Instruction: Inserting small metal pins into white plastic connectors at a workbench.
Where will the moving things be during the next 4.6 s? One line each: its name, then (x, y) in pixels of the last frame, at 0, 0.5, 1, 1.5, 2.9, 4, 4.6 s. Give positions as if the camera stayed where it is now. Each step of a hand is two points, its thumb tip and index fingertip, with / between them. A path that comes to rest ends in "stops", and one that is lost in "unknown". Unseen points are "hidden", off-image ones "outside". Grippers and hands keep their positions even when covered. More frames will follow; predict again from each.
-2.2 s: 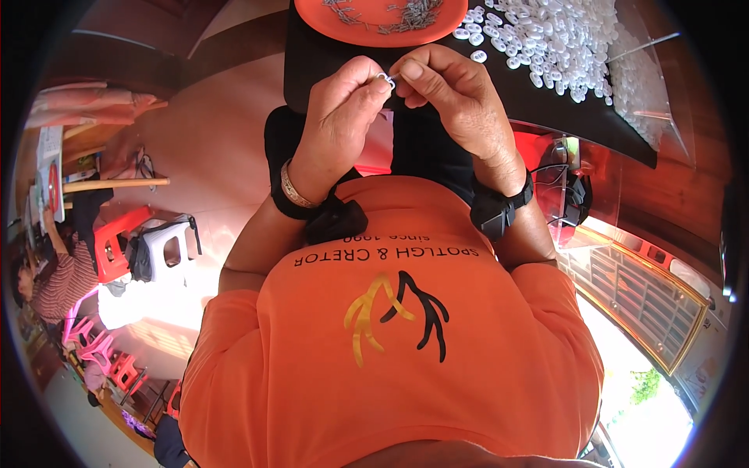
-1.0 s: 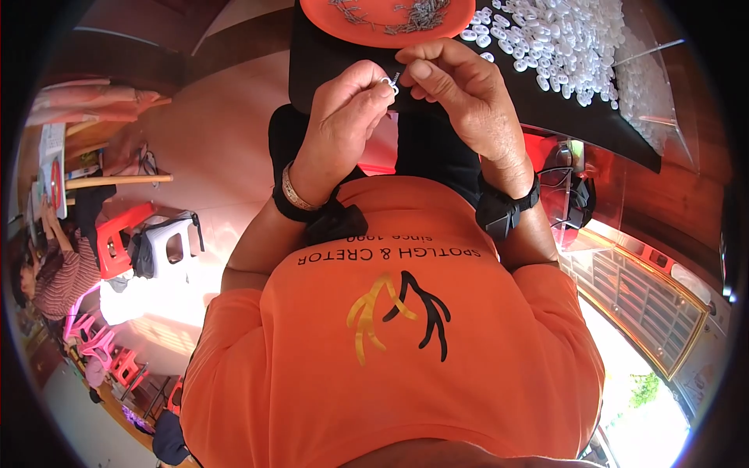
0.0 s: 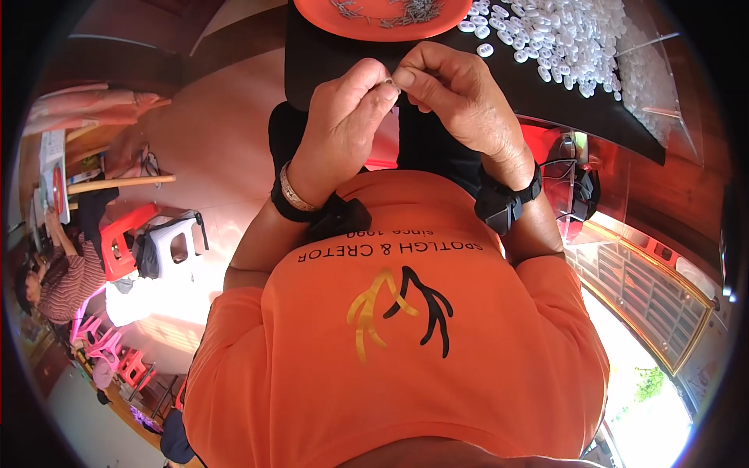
white oval two-hole connector: (485, 50) (485, 50) (485, 50) (485, 50) (487, 55) (412, 59) (404, 67)
left hand: (389, 89)/(384, 100) (385, 81)/(383, 99) (389, 90)/(385, 102) (391, 91)/(388, 100) (380, 74)/(378, 97) (384, 76)/(384, 94) (385, 83)/(384, 100)
right hand: (401, 78)/(403, 86) (401, 67)/(403, 87) (404, 75)/(410, 83) (403, 78)/(407, 82) (484, 61)/(491, 48) (426, 55)/(403, 46) (415, 62)/(397, 56)

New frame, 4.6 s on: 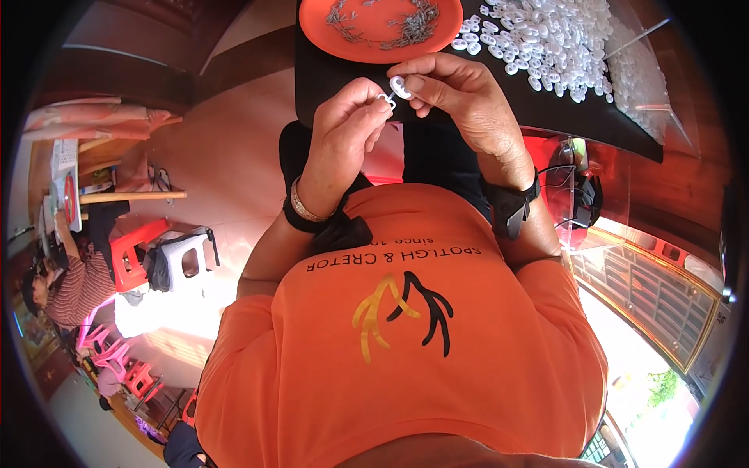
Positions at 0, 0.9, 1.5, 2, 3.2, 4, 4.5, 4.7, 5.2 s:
left hand: (384, 102)/(385, 117) (384, 107)/(383, 122) (384, 104)/(384, 120) (377, 94)/(387, 107) (361, 98)/(371, 121) unknown

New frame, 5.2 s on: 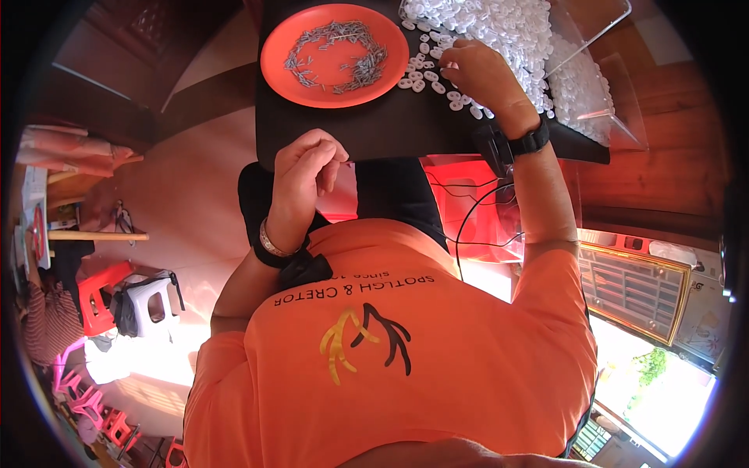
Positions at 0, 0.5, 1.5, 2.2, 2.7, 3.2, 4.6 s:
white plastic connector: (452, 66) (426, 78) (345, 129) (334, 131) (334, 125) (332, 122) (388, 1)
left hand: (327, 144)/(341, 161) (327, 145)/(341, 163) (337, 128)/(347, 140) (327, 126)/(337, 139) (329, 124)/(336, 135) (328, 120)/(336, 131) (384, 0)/(389, 12)
right hand: (448, 67)/(450, 64) (448, 56)/(448, 57) (354, 146)/(349, 123) (333, 78)/(338, 75) (330, 76)/(329, 67) (322, 76)/(298, 61) outside

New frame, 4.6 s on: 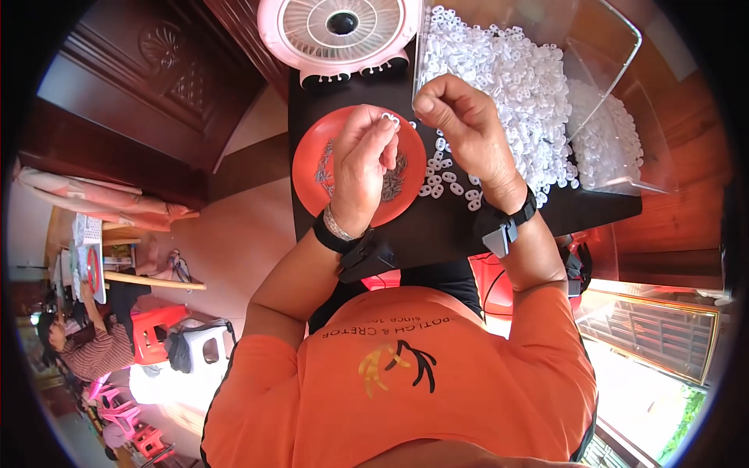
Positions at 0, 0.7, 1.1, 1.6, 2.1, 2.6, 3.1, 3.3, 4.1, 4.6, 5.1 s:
white oval two-hole connector: hidden hidden hidden hidden (437, 138) (414, 105) (404, 112) (400, 116) (391, 119) (393, 127) (392, 127)
left hand: (387, 120)/(394, 131) (391, 123)/(395, 137) (397, 131)/(400, 142) (382, 116)/(387, 126) (390, 118)/(392, 130) (391, 121)/(396, 130) (392, 124)/(396, 138) (395, 126)/(397, 138) (386, 120)/(398, 125) (375, 121)/(392, 132) (369, 119)/(387, 133)
right hand: (422, 99)/(422, 104) (400, 113)/(402, 118) (402, 123)/(408, 125) (452, 110)/(449, 108) (442, 137)/(435, 128) (422, 108)/(414, 97) (415, 114)/(406, 103) (411, 121)/(403, 110) (397, 142)/(394, 116) (388, 141)/(389, 121) (396, 138)/(394, 123)

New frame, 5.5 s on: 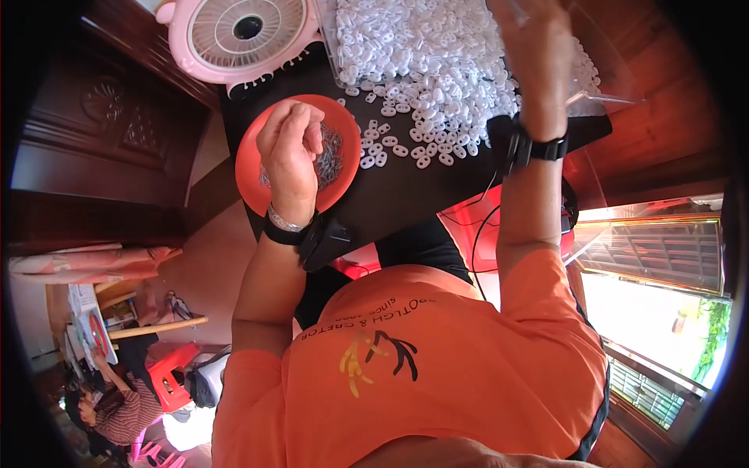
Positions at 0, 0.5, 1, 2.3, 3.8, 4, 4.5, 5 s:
white plastic connector: hidden hidden (348, 92) (269, 97) (299, 101) (297, 102) (295, 102) (301, 104)
left hand: (300, 105)/(317, 118) (298, 102)/(313, 115) (300, 101)/(312, 110) (270, 98)/(284, 107) (297, 103)/(305, 111) (297, 104)/(308, 114) (296, 103)/(302, 116) (302, 103)/(310, 119)
right hand: outside (376, 88)/(369, 87) (362, 98)/(366, 89) (329, 129)/(330, 121) (309, 87)/(313, 96) stops

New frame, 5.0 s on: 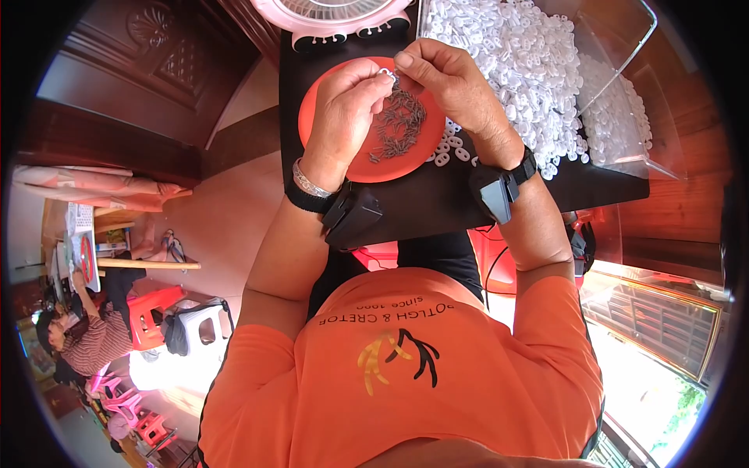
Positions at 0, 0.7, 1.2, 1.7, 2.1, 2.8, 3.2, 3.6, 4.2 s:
right hand: (399, 57)/(401, 75) (396, 62)/(400, 79) (395, 66)/(399, 84) (397, 62)/(399, 82) (395, 64)/(399, 83) (397, 65)/(400, 84) (399, 66)/(396, 77) (396, 68)/(399, 82) (411, 55)/(409, 59)

